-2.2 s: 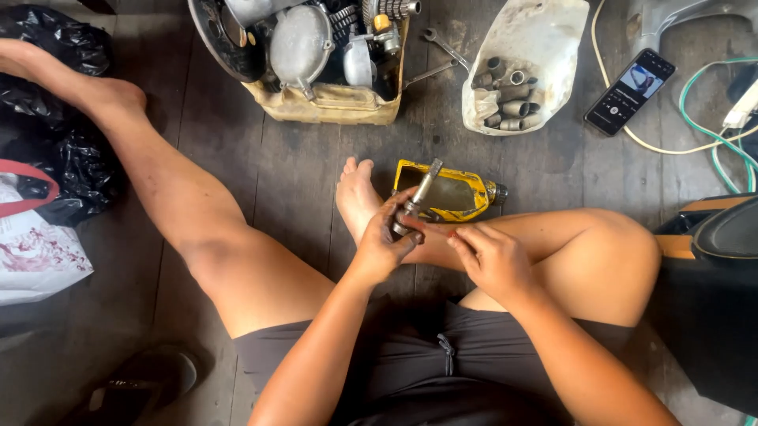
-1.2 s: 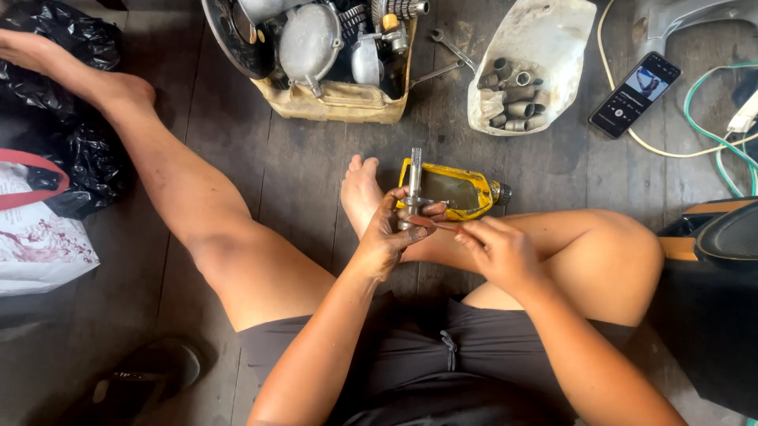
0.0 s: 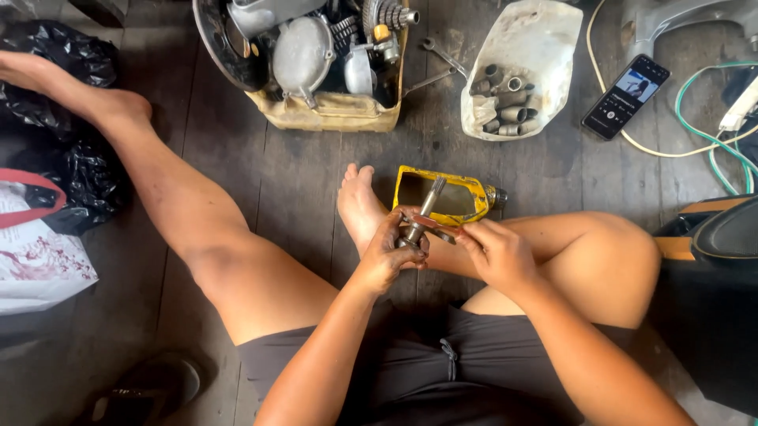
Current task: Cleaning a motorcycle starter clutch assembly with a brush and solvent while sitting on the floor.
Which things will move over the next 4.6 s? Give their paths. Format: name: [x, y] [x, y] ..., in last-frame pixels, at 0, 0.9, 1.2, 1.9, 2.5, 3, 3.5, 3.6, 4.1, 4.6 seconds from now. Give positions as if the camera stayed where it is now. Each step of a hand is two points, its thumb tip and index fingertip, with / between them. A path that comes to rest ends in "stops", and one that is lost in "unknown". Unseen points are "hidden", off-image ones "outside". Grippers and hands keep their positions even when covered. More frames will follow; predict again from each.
metal starter shaft with gear: [423, 213] [423, 219] [424, 225] [423, 220] [424, 219] [420, 220] [421, 214] [416, 217] [405, 208] [405, 207]
red toothbrush: [449, 233] [462, 229] [459, 237] [461, 236] [480, 206] [475, 210] [478, 200] [487, 197] [457, 198] [459, 194]
left hand: [425, 252]/[423, 213] [427, 244]/[424, 218] [426, 246]/[423, 219] [429, 240]/[424, 213] [430, 241]/[427, 215] [427, 239]/[424, 215] [426, 238]/[421, 213] [423, 235]/[418, 212] [410, 224]/[403, 208] [409, 224]/[403, 207]
right hand: [465, 232]/[468, 227] [478, 235]/[480, 227] [474, 243]/[477, 236] [478, 241]/[481, 236] [488, 225]/[491, 220] [482, 228]/[484, 223] [492, 219]/[493, 216] [501, 216]/[503, 213] [472, 203]/[474, 203] [473, 198]/[473, 200]

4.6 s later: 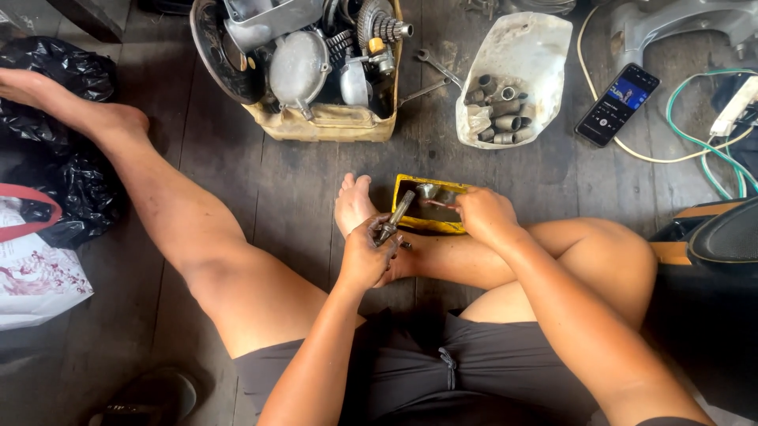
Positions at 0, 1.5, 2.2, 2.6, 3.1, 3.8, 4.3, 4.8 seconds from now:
red toothbrush: [447, 205] [442, 202] [444, 205] [437, 215] [437, 215] [441, 201] [428, 224] [430, 215]
right hand: [460, 208]/[461, 210] [462, 217]/[457, 211] [465, 219]/[459, 211] [457, 222]/[453, 214] [459, 223]/[454, 217] [461, 220]/[457, 211] [445, 243]/[440, 232] [448, 237]/[444, 229]

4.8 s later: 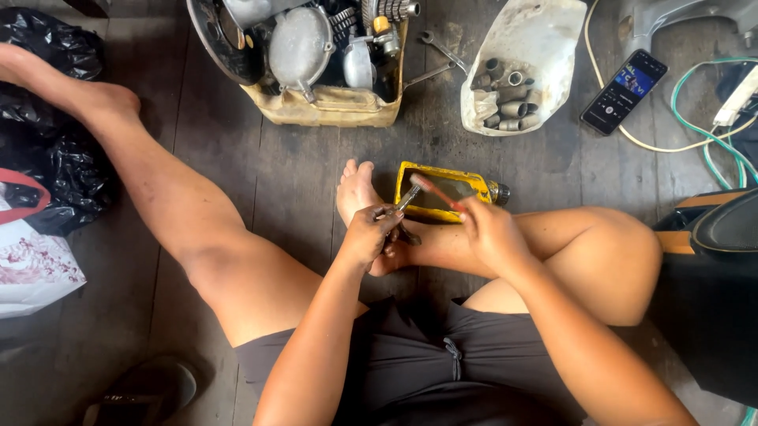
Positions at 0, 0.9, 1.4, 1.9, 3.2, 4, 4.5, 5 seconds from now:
red toothbrush: [444, 196] [445, 197] [454, 200] [455, 202] [444, 210] [431, 219] stops
right hand: [462, 220]/[458, 211] [462, 218]/[458, 211] [470, 221]/[467, 213] [469, 225]/[468, 219] [456, 229]/[454, 224] [451, 237]/[449, 232] stops

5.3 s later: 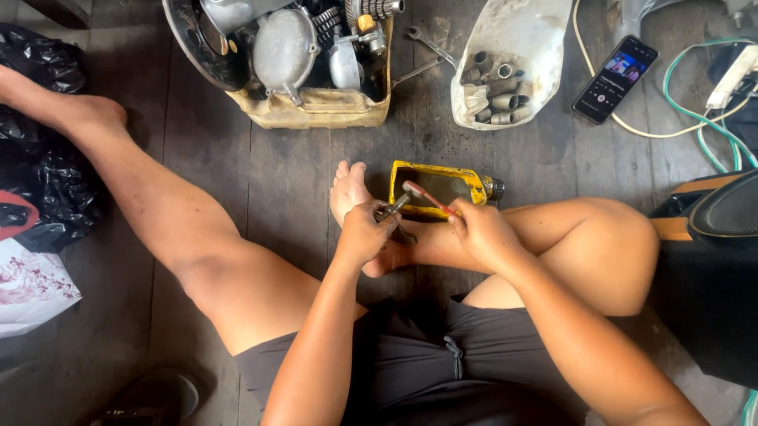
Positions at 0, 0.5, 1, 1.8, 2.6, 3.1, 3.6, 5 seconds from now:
metal starter shaft with gear: [392, 209] [391, 208] [394, 209] [393, 212] [393, 212] [395, 209] [400, 193] [406, 177]
red toothbrush: [436, 202] [436, 200] [443, 199] [435, 204] [428, 210] [439, 200] [452, 186] [460, 169]
left hand: [396, 216]/[390, 213] [398, 215]/[391, 212] [399, 214]/[393, 211] [398, 216]/[391, 212] [398, 217]/[392, 212] [402, 216]/[393, 209] [407, 202]/[400, 193] [407, 190]/[406, 183]
right hand: [453, 222]/[450, 218] [452, 221]/[451, 217] [461, 218]/[459, 214] [453, 226]/[449, 221] [454, 225]/[450, 219] [459, 221]/[456, 215] [467, 206]/[463, 201] [478, 187]/[478, 185]

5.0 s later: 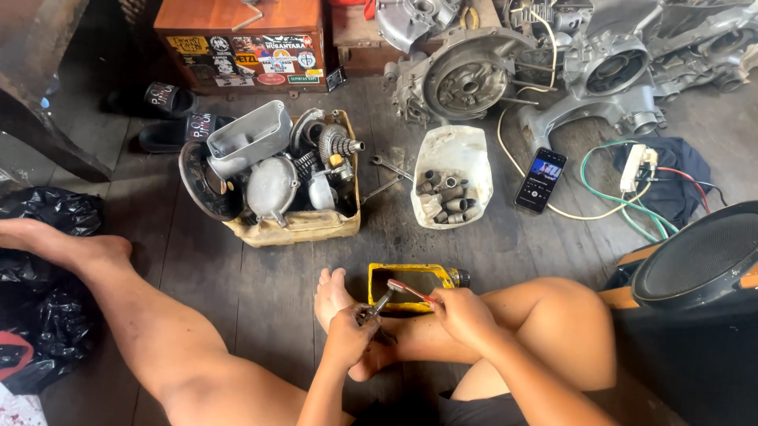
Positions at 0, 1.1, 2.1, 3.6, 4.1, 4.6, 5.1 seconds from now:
metal starter shaft with gear: [374, 309] [374, 311] [375, 312] [372, 324] stops
red toothbrush: [417, 295] [413, 300] [428, 295] [412, 310] [414, 315] [404, 327] [412, 312]
left hand: [376, 319]/[375, 314] [379, 319]/[374, 313] [377, 321]/[373, 315] [379, 333]/[374, 327] [376, 335]/[371, 330] stops
right hand: [435, 307]/[435, 306] [433, 313]/[430, 310] [442, 309]/[440, 307] [431, 326]/[427, 322] [434, 327]/[429, 323] [427, 331]/[422, 327] [427, 332]/[422, 328]

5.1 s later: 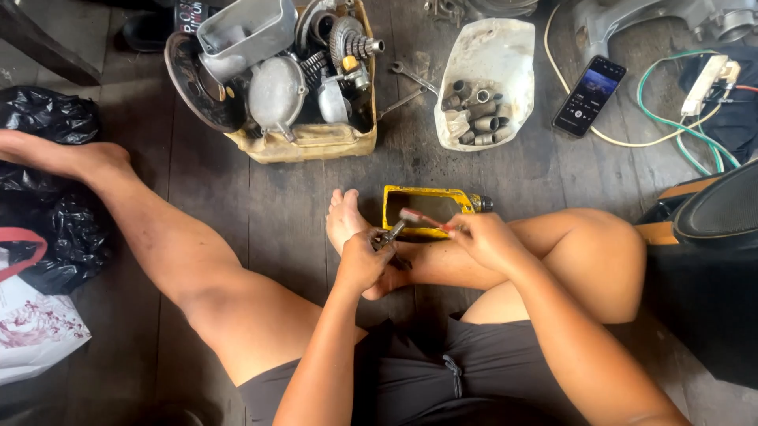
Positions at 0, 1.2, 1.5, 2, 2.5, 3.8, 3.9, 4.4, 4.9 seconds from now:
red toothbrush: [434, 222] [424, 237] [423, 235] [432, 223] [427, 231] [418, 239] [427, 230] [421, 235] [415, 244]
left hand: [396, 247]/[389, 241] [381, 238]/[381, 243] [383, 238]/[381, 245] [388, 243]/[388, 247] [389, 244]/[389, 246] [394, 250]/[389, 249] stops

